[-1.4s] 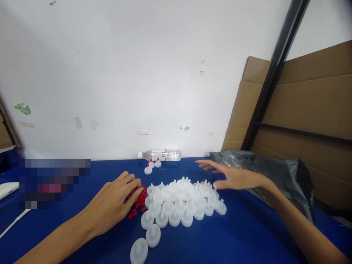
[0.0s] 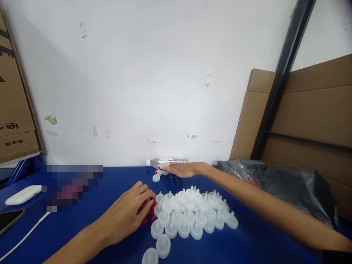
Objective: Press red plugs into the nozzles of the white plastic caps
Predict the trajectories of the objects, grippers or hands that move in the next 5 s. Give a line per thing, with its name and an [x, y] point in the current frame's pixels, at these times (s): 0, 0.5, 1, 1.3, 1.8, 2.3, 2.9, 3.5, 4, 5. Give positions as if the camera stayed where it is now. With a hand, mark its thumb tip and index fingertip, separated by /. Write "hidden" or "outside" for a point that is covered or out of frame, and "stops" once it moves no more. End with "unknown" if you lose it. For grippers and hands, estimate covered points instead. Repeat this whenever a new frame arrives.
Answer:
white plastic nozzle cap: [165, 172] [176, 172] [176, 177] [177, 182] [175, 202] [211, 181] [208, 191] [207, 194] hidden hidden
left hand: [154, 199]/[157, 205] [153, 197]/[156, 204] [148, 189]/[152, 192] [152, 196]/[154, 192] [147, 193]/[145, 209] [148, 187]/[139, 201] [148, 189]/[140, 203] [149, 190]/[141, 203] stops
right hand: [164, 169]/[161, 172] [174, 170]/[175, 174] [180, 155]/[183, 161] [171, 191]/[172, 181] [179, 200]/[177, 202] [209, 178]/[208, 177] [205, 188]/[204, 186] [207, 194]/[205, 191] [212, 215]/[195, 181] [209, 215]/[194, 187]

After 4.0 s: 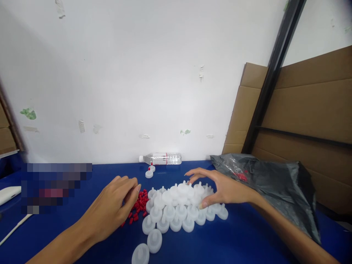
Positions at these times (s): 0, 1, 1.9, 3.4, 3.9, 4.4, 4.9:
white plastic nozzle cap: [149, 174] [149, 174] [146, 176] [149, 186] [202, 162] [195, 174] [195, 180]
left hand: [140, 188]/[133, 201] [140, 189]/[133, 202] [146, 202]/[147, 205] [140, 188]/[140, 198] [137, 180]/[126, 197] [137, 182]/[126, 198] [139, 184]/[127, 200]
right hand: [203, 209]/[187, 176] [200, 209]/[186, 182] [139, 175]/[145, 181] [143, 204]/[144, 188] [200, 162]/[197, 159] [195, 172]/[196, 171] [193, 177]/[193, 177]

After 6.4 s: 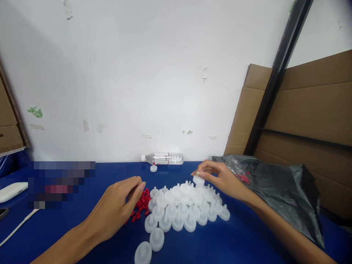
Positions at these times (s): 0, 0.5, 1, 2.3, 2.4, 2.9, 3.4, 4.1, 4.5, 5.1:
white plastic nozzle cap: [199, 180] [199, 180] [201, 180] [204, 174] [205, 174] [205, 173] [205, 176] [201, 187] stops
left hand: [144, 184]/[132, 201] [145, 184]/[133, 200] [145, 184]/[134, 201] [148, 187]/[147, 194] [147, 188]/[148, 192] [148, 189]/[148, 193] stops
right hand: [197, 173]/[198, 176] [198, 173]/[198, 175] [198, 173]/[197, 176] [201, 170]/[202, 172] [201, 169]/[202, 172] [203, 168]/[203, 171] [201, 171]/[203, 173] [198, 185]/[199, 184] [197, 190]/[198, 187] [197, 190]/[196, 185]

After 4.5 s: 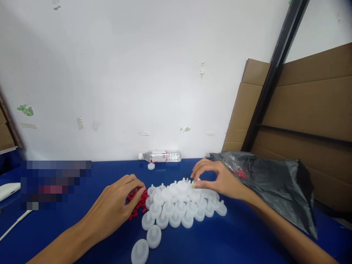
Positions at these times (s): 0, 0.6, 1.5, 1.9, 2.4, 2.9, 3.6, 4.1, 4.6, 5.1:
white plastic nozzle cap: [151, 166] [151, 166] [151, 166] [150, 172] [147, 182] [155, 178] [193, 173] [191, 178] [189, 181] [189, 181]
left hand: [144, 188]/[145, 194] [145, 188]/[145, 194] [147, 194]/[150, 198] [146, 196]/[148, 201] [138, 181]/[139, 181] [133, 174]/[121, 198] [144, 187]/[143, 194] [143, 188]/[144, 193] stops
right hand: [193, 187]/[195, 184] [194, 188]/[193, 182] [155, 166]/[152, 166] [142, 170]/[144, 169] [145, 192]/[137, 177] [162, 176]/[151, 184] [193, 169]/[192, 168] [189, 174]/[188, 173] [187, 178]/[187, 177] [202, 153]/[198, 165]

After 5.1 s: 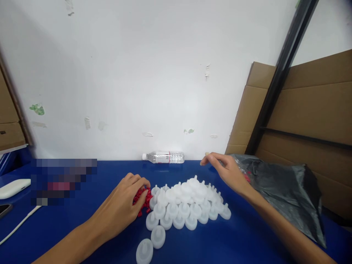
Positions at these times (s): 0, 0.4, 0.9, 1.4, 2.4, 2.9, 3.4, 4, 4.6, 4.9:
white plastic nozzle cap: [193, 183] [193, 183] [193, 183] [193, 183] [193, 183] [193, 183] [194, 183] [193, 180] [199, 166] [202, 163]
white plastic nozzle cap: [145, 252] [145, 252] [146, 249] [146, 247] [147, 244] stops
left hand: [148, 190]/[150, 192] [148, 188]/[148, 194] [161, 248]/[152, 244] [165, 237]/[161, 237] [149, 189]/[150, 194] [145, 186]/[150, 182] [150, 196]/[151, 198] [152, 197]/[151, 199] [155, 198]/[158, 200] [152, 195]/[152, 200]
right hand: [207, 155]/[203, 167] [207, 155]/[206, 167] [205, 159]/[204, 170] [204, 161]/[203, 171] [213, 155]/[197, 161] [190, 192]/[183, 178] [192, 183]/[185, 182] [187, 191]/[184, 180] [195, 169]/[192, 170] [198, 165]/[194, 166]

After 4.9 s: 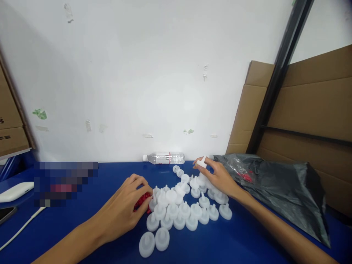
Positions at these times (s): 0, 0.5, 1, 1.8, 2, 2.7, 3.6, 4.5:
white plastic nozzle cap: [202, 163] [211, 160] hidden hidden hidden hidden hidden hidden
pile of white plastic caps: [189, 202] [189, 201] [188, 201] [187, 201] [188, 200] [191, 198] [188, 194] [188, 194]
small red plug: hidden hidden hidden hidden hidden hidden [159, 196] [163, 204]
left hand: [151, 196]/[153, 201] [148, 198]/[149, 204] [149, 192]/[150, 196] [162, 207]/[166, 206] [163, 205]/[163, 208] [151, 187]/[157, 185] [158, 198]/[162, 192] [160, 205]/[166, 211]
right hand: [197, 166]/[194, 166] [210, 158]/[207, 159] [203, 169]/[198, 170] [187, 190]/[180, 186] [193, 176]/[187, 176] [221, 180]/[218, 176] [182, 211]/[172, 200] [177, 219]/[169, 203]

